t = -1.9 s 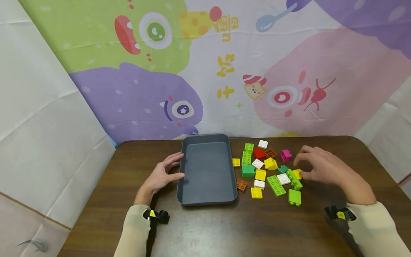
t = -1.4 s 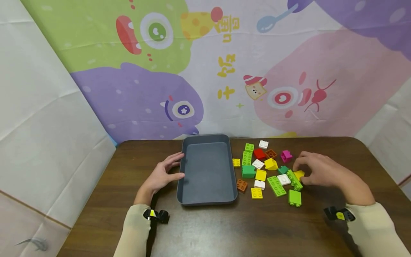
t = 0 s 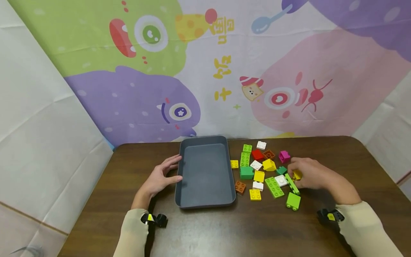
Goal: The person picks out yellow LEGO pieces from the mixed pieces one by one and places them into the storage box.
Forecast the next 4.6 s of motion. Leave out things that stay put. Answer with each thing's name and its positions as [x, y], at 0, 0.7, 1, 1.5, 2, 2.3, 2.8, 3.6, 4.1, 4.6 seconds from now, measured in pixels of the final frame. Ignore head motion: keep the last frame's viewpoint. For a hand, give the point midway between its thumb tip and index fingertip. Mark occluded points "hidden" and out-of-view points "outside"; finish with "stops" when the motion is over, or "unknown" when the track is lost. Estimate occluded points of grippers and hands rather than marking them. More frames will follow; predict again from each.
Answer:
yellow LEGO brick: [297, 175] [297, 175] [299, 174] [299, 171] [297, 172] [295, 169] [292, 164] [283, 153] [280, 154] [273, 149]
right hand: [287, 180] [286, 181] [287, 180] [288, 176] [285, 176] [283, 175] [280, 168] [272, 156] [268, 157] [262, 153]

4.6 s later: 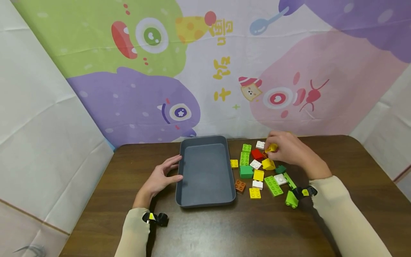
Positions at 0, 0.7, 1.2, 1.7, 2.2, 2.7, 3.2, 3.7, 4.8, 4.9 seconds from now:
yellow LEGO brick: [272, 148] [266, 145] [262, 143] [256, 143] [248, 143] [241, 145] [237, 144] [231, 146] [219, 143] [219, 143]
right hand: [261, 152] [256, 150] [252, 149] [246, 148] [239, 148] [234, 149] [229, 149] [224, 151] [214, 148] [214, 147]

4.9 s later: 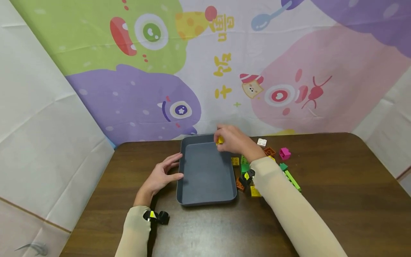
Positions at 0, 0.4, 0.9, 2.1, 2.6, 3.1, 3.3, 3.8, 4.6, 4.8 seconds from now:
yellow LEGO brick: [220, 141] [218, 142] [217, 150] [216, 156] stops
right hand: [214, 145] [213, 147] [212, 153] [213, 161] [212, 162] [210, 162] [209, 162] [209, 162] [209, 159] [209, 157]

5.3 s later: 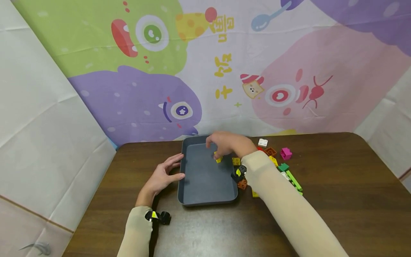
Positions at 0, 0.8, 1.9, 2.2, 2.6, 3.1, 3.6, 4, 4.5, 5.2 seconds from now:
right hand: [209, 153] [218, 153] [230, 154] [230, 155] [229, 156] [229, 159] [230, 161] stops

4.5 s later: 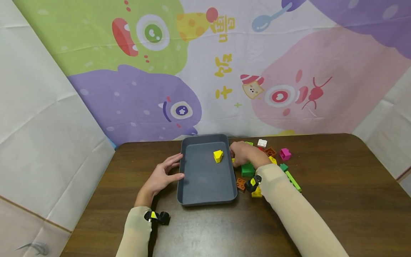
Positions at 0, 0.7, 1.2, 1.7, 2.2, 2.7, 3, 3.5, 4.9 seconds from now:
flat yellow square LEGO piece: [233, 161] [234, 162] [235, 162] [238, 162] [240, 161] [239, 159] [239, 157] [238, 152] [235, 148]
right hand: [230, 162] [231, 162] [233, 162] [235, 162] [236, 162] [234, 161] [234, 159] [234, 154] [232, 149]

